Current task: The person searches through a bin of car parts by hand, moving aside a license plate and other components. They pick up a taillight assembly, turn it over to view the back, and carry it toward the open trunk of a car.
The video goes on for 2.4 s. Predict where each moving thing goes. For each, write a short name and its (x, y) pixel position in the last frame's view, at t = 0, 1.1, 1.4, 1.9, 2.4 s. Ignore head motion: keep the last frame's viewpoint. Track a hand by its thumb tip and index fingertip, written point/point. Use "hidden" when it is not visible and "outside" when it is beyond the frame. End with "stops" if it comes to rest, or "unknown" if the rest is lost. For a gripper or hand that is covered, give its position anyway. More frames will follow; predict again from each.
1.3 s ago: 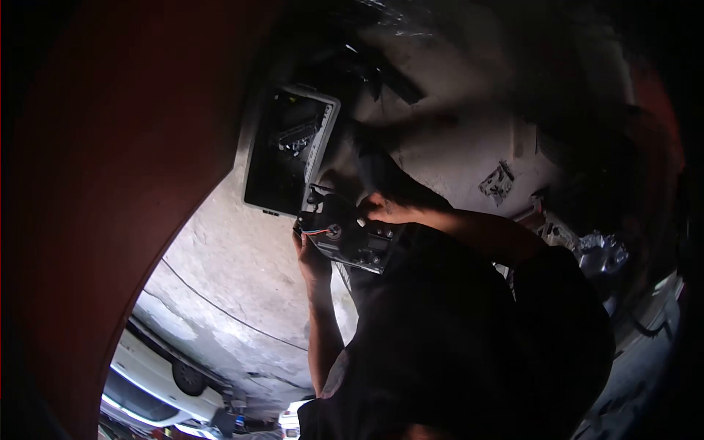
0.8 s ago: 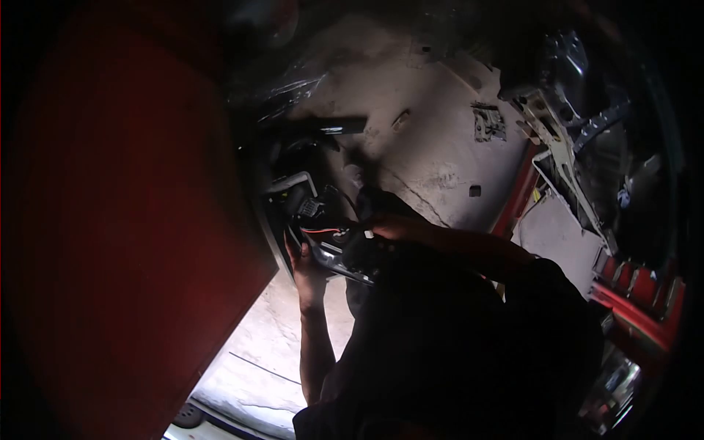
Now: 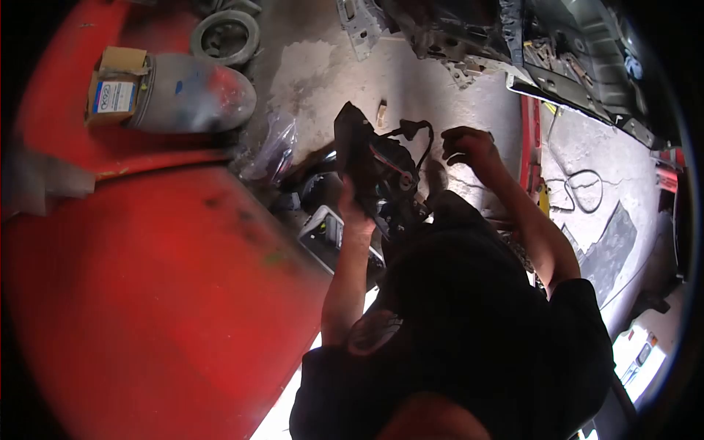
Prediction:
black taillight assembly with wires: (380, 174) (385, 154) (391, 138) (525, 136) (570, 131)
left hand: (339, 177)/(358, 155) (349, 126)/(388, 129) (351, 110)/(389, 102) (517, 174)/(503, 79) (543, 109)/(554, 85)
right hand: (454, 147)/(442, 142) (452, 164)/(465, 146) (429, 194)/(458, 157) (524, 194)/(546, 171) (629, 204)/(631, 182)

